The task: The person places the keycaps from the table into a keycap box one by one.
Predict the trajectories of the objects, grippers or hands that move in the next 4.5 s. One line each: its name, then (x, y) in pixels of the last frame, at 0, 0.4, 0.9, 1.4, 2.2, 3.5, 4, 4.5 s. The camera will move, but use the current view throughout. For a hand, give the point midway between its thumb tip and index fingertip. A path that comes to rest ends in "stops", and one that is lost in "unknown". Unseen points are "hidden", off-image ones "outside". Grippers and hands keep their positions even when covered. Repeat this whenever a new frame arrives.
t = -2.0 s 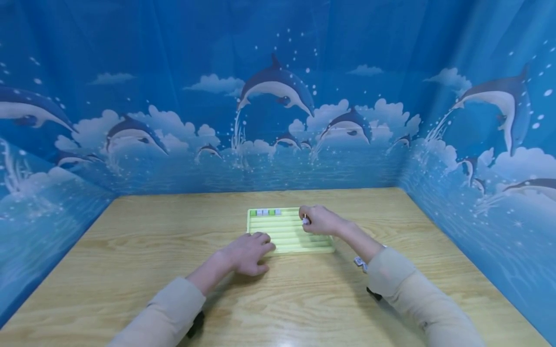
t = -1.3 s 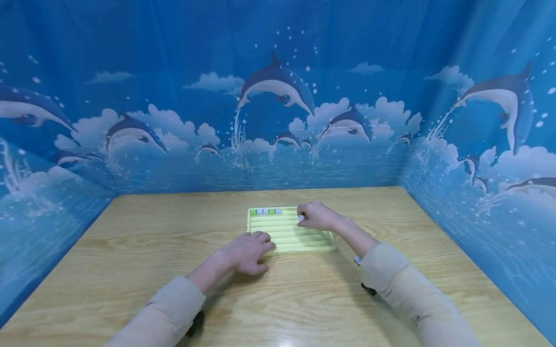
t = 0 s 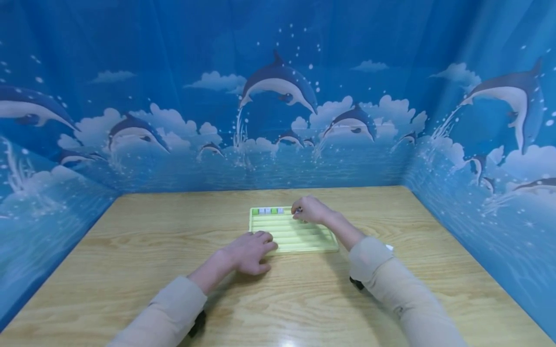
white keycap: (298, 212) (297, 210) (293, 205) (291, 208) (286, 210) stops
right hand: (292, 216) (296, 216) (291, 210) (290, 210) (285, 212) (300, 205) (322, 208) (352, 223)

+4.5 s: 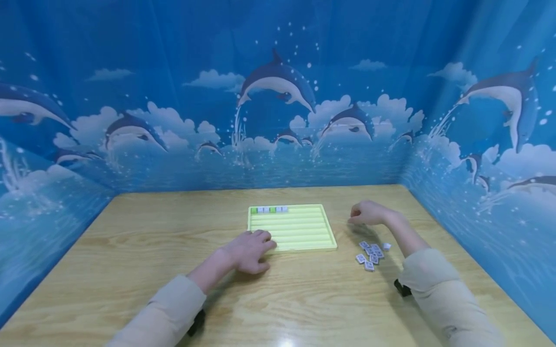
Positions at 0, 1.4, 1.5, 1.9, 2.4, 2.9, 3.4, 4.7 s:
white keycap: (387, 246) (382, 244) (382, 243) (379, 234) (371, 228) (363, 224) (357, 221) (329, 221)
right hand: (350, 221) (384, 247) (384, 245) (378, 236) (368, 229) (361, 226) (352, 223) (326, 223)

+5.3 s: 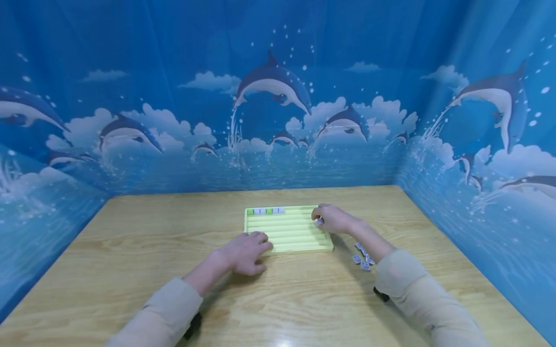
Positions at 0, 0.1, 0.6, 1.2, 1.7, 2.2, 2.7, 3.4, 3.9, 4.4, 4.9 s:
white keycap: (319, 223) (317, 222) (310, 217) (302, 213) (297, 209) (294, 209) (290, 210) stops
right hand: (315, 222) (314, 222) (308, 218) (298, 214) (294, 212) (292, 211) (289, 212) stops

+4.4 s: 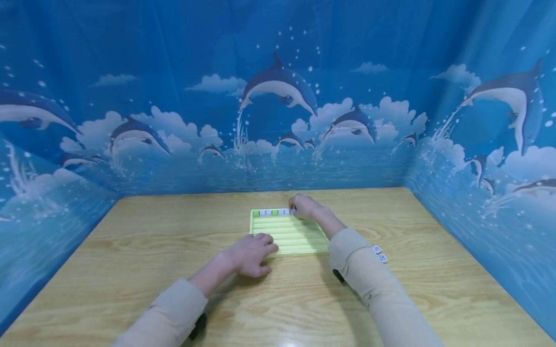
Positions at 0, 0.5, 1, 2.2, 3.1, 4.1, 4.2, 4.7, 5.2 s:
white keycap: hidden hidden hidden (367, 251) (363, 245) (359, 234) (358, 232) (347, 228) (339, 225)
right hand: (291, 212) (291, 212) (302, 213) (362, 247) (359, 245) (357, 236) (355, 234) (344, 228) (340, 228)

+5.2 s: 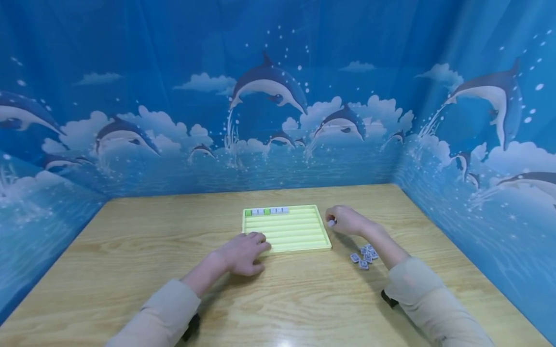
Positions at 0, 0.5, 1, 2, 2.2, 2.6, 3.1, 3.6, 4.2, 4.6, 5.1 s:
white keycap: (331, 223) (325, 219) (320, 218) (306, 209) (301, 207) (298, 206) (293, 206) stops
right hand: (332, 225) (323, 221) (318, 218) (302, 211) (299, 209) (295, 210) (292, 209) stops

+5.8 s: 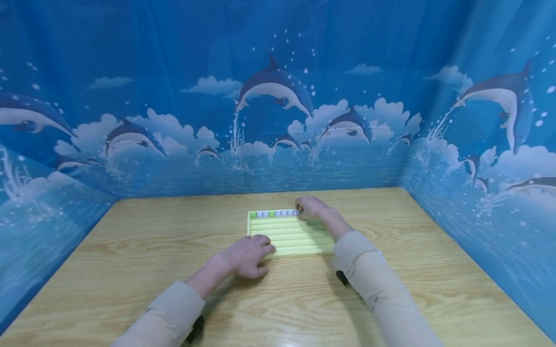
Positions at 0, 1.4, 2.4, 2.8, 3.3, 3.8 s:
white keycap: hidden (375, 252) (369, 251) (369, 247) (368, 242) (363, 237)
right hand: (296, 213) (352, 233) (368, 255) (370, 251) (368, 247) (361, 239)

